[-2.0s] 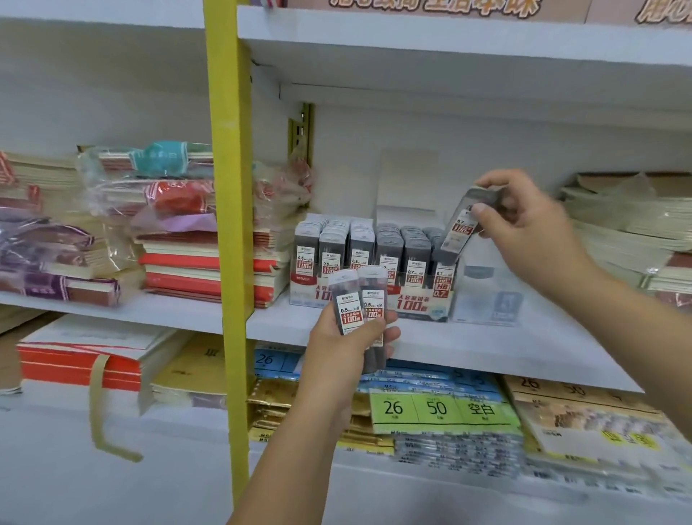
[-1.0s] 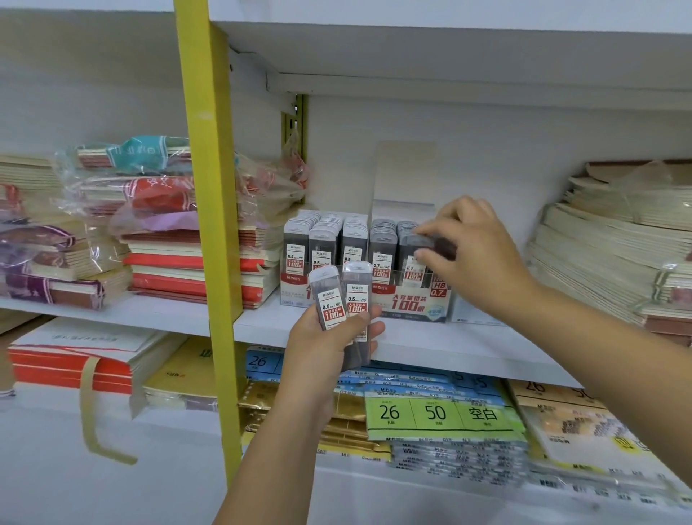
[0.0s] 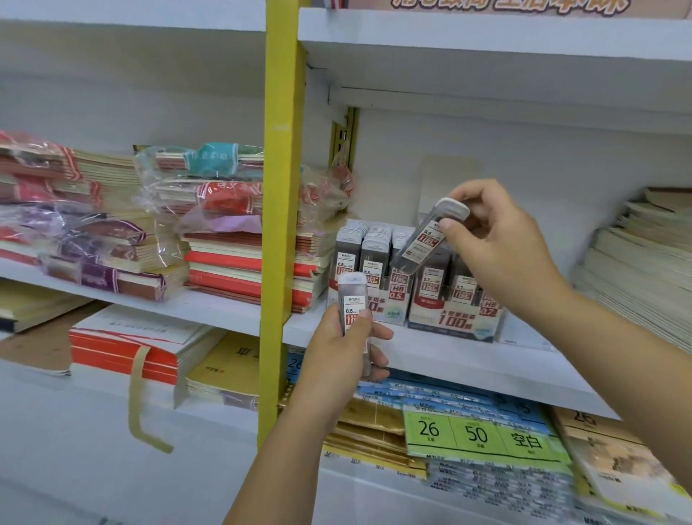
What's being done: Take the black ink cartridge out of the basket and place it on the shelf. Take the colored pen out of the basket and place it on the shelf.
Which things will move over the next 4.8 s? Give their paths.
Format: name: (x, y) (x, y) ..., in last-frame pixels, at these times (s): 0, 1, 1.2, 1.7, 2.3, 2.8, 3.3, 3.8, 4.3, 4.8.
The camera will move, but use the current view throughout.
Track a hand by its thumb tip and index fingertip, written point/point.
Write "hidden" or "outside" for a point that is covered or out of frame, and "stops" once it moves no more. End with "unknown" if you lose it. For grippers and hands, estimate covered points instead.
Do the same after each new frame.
white-capped black refill case: (354, 313) (395, 289) (418, 229) (397, 274) stops
purple pen: hidden hidden hidden hidden hidden hidden hidden hidden outside (570, 426)
purple pen: hidden hidden hidden hidden hidden hidden hidden outside outside (508, 450)
left hand: (366, 305)/(372, 300) (385, 311)/(389, 299) (369, 308)/(350, 268) (374, 321)/(350, 270) outside/(400, 504) outside outside outside outside (546, 427)/(548, 437)
right hand: (438, 220)/(445, 207) (406, 257)/(398, 249) (430, 207)/(418, 191) (402, 249)/(399, 238) (486, 505)/(475, 497) outside outside outside outside (559, 389)/(544, 394)

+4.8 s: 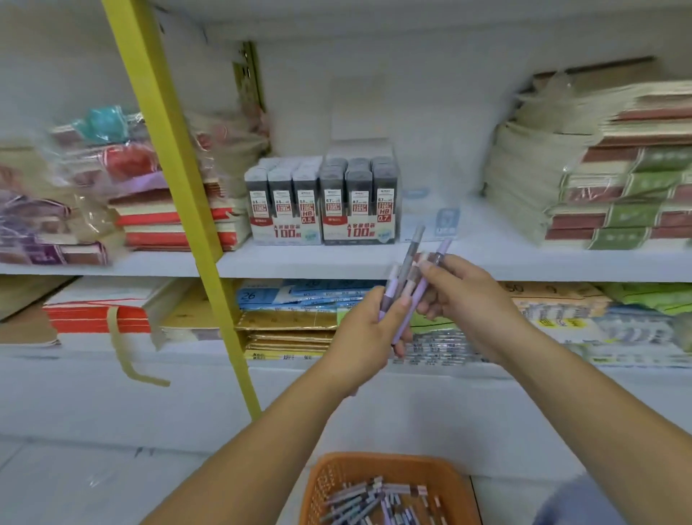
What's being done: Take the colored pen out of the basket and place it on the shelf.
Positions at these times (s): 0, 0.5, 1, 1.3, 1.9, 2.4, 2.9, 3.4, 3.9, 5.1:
purple pen: (423, 287) (440, 115) (402, 152) (402, 150) (404, 155) (402, 162) stops
pale pink pen: (413, 281) (364, 161) (359, 139) (360, 138) (363, 137) (359, 143) (373, 156) (415, 130) (411, 153) (409, 160)
grey pen: (407, 265) (356, 141) (351, 119) (352, 116) (354, 113) (349, 121) (365, 136) (387, 131) (369, 136) (438, 114)
pale blue-grey pen: (391, 284) (346, 162) hidden hidden hidden hidden hidden (369, 158) (354, 156) (381, 168)
purple pen: (384, 314) (346, 190) (338, 169) (340, 166) (339, 165) (335, 172) (349, 182) (358, 182) (343, 182) (371, 190)
left hand: (407, 292)/(414, 299) (362, 172)/(368, 187) (354, 151)/(358, 167) (356, 149)/(360, 166) (357, 146)/(358, 173) (352, 155)/(356, 174) (368, 167)/(370, 190) (376, 160)/(385, 184) (357, 164)/(370, 178) (385, 178)/(400, 188)
right hand: (419, 264)/(410, 270) (445, 107)/(455, 78) (406, 145)/(407, 129) (407, 145)/(406, 127) (408, 151)/(408, 135) (426, 147)/(430, 121) (420, 215)/(426, 204) (427, 103)/(434, 86) (411, 144)/(414, 129) (451, 98)/(463, 79)

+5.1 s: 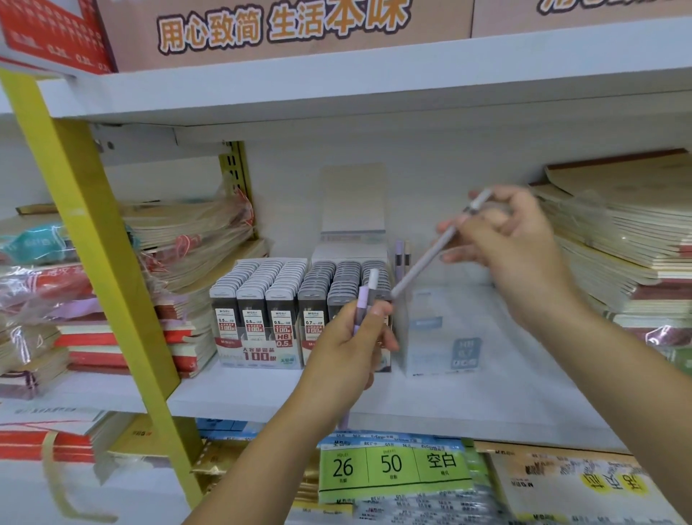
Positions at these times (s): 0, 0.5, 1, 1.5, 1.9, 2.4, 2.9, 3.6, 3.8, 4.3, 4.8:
grey pen: (439, 245) (419, 266) (417, 265) (417, 269) stops
pale blue-grey pen: (371, 292) (358, 293) (356, 293) (358, 293) (365, 293) (429, 274) (426, 264) (425, 272) stops
purple pen: (359, 319) (345, 321) (343, 322) (345, 323) (349, 323) (367, 322) (349, 323) (351, 344) (366, 342) (441, 250) (407, 269)
left hand: (376, 304)/(394, 318) (362, 308)/(382, 312) (358, 309)/(377, 312) (361, 309)/(380, 312) (367, 308)/(388, 309) (381, 311)/(400, 321) (361, 310)/(378, 327) (363, 328)/(383, 328) (380, 320)/(399, 324) (405, 327)/(407, 294) (400, 336)/(406, 312)
right hand: (456, 217)/(470, 197) (420, 252)/(417, 230) (418, 248)/(419, 227) (416, 253)/(419, 234) (423, 243)/(416, 227) (452, 228)/(460, 217) (425, 240)/(429, 229) (424, 250)/(430, 237) (402, 255)/(389, 253) (450, 214)/(464, 201) (404, 245)/(411, 236)

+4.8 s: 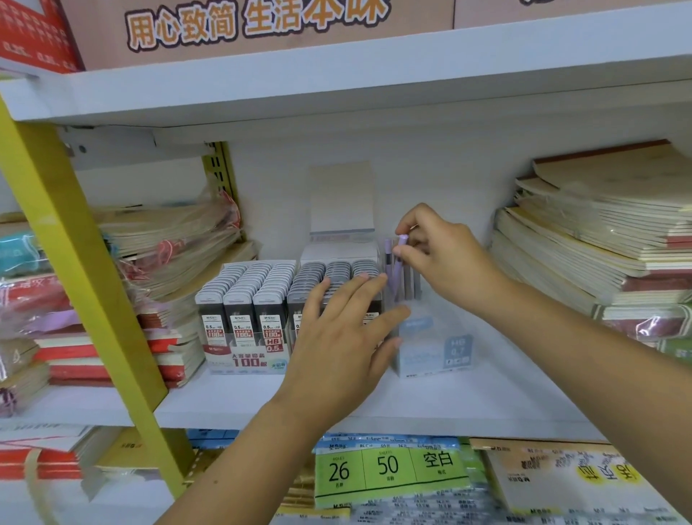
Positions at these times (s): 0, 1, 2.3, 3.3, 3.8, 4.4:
purple pen: hidden hidden outside outside (429, 426) (402, 270)
grey pen: hidden hidden hidden outside (422, 413) (355, 279)
light blue pen: hidden hidden outside (422, 489) (407, 378) (342, 264)
blue pen: hidden hidden hidden outside (375, 428) (324, 340)
pink and grey pens: hidden hidden outside (368, 512) (364, 410) (311, 303)
left hand: (392, 337)/(397, 312) outside outside outside (393, 417)/(404, 415) (344, 304)/(348, 305)
right hand: (393, 243)/(400, 234) outside outside (399, 519)/(397, 494) (446, 385)/(435, 376) (406, 256)/(406, 247)

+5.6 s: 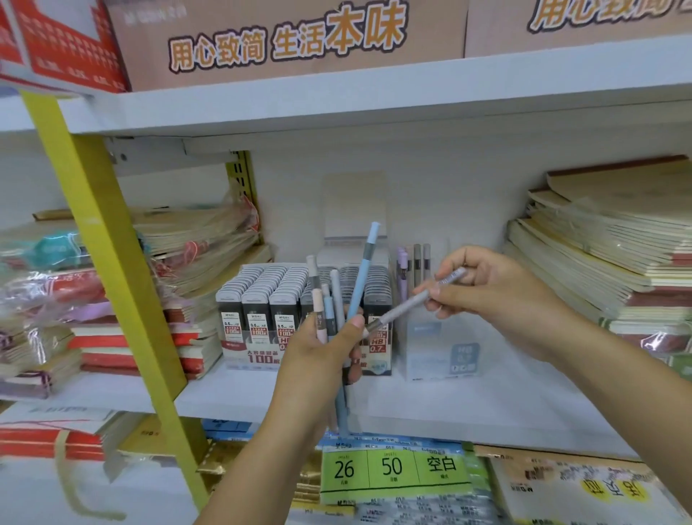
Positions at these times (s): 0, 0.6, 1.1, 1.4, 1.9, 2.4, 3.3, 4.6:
grey pen: (416, 300) (426, 275) (428, 260) (418, 270) (417, 278) stops
light blue pen: (361, 276) (368, 253) (366, 266) (368, 269) (367, 273) (367, 282) (450, 246) (432, 282)
pale blue-grey pen: (337, 301) (339, 275) (341, 285) (344, 288) (343, 294) (343, 304) (366, 302) (370, 305)
blue pen: (333, 346) (335, 331) (335, 337) (338, 339) (338, 345) (338, 355) (351, 355) (353, 355)
pink and grey pens: (319, 310) (322, 287) (323, 298) (326, 300) (327, 305) (326, 315) (348, 311) (345, 313)
left hand: (357, 314)/(357, 321) (357, 290)/(361, 300) (355, 300)/(360, 308) (358, 303)/(363, 312) (358, 308)/(362, 312) (361, 318)/(364, 321) (380, 316)/(384, 318) (378, 322)/(387, 319)
right hand: (427, 295)/(433, 281) (422, 273)/(410, 263) (429, 261)/(426, 224) (418, 264)/(413, 238) (418, 266)/(415, 245) (456, 351)/(454, 325) (462, 223)/(482, 191) (447, 243)/(439, 230)

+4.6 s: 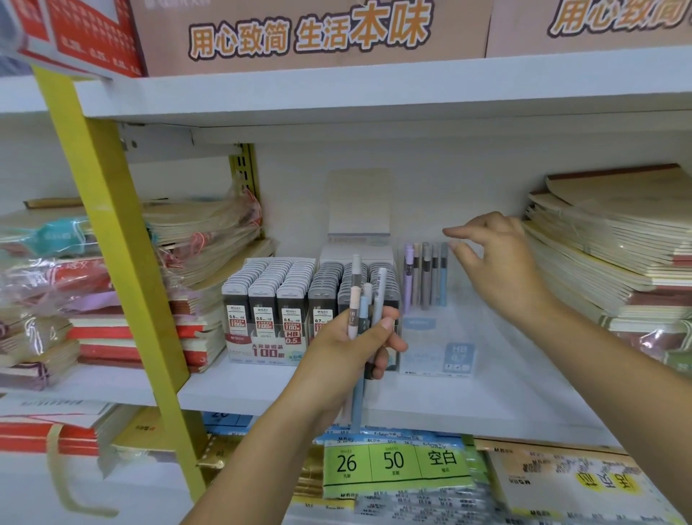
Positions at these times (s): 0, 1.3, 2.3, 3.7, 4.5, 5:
pale blue-grey pen: (378, 300) (463, 252) (440, 265) (466, 249) (438, 281) hidden
blue pen: (361, 349) (346, 349) (354, 346) (361, 358) (362, 358) (423, 302)
pink and grey pens: (354, 307) (346, 295) (347, 303) (361, 309) (354, 311) (380, 321)
left hand: (387, 317)/(396, 314) (367, 305)/(375, 305) (371, 304)/(379, 301) (379, 316)/(397, 314) (377, 315)/(391, 315) (405, 324)/(421, 325)
right hand: (453, 241)/(445, 228) (456, 240)/(456, 180) (445, 252)/(436, 231) (474, 225)/(473, 213) (439, 263)/(447, 250) (445, 257)/(433, 258)

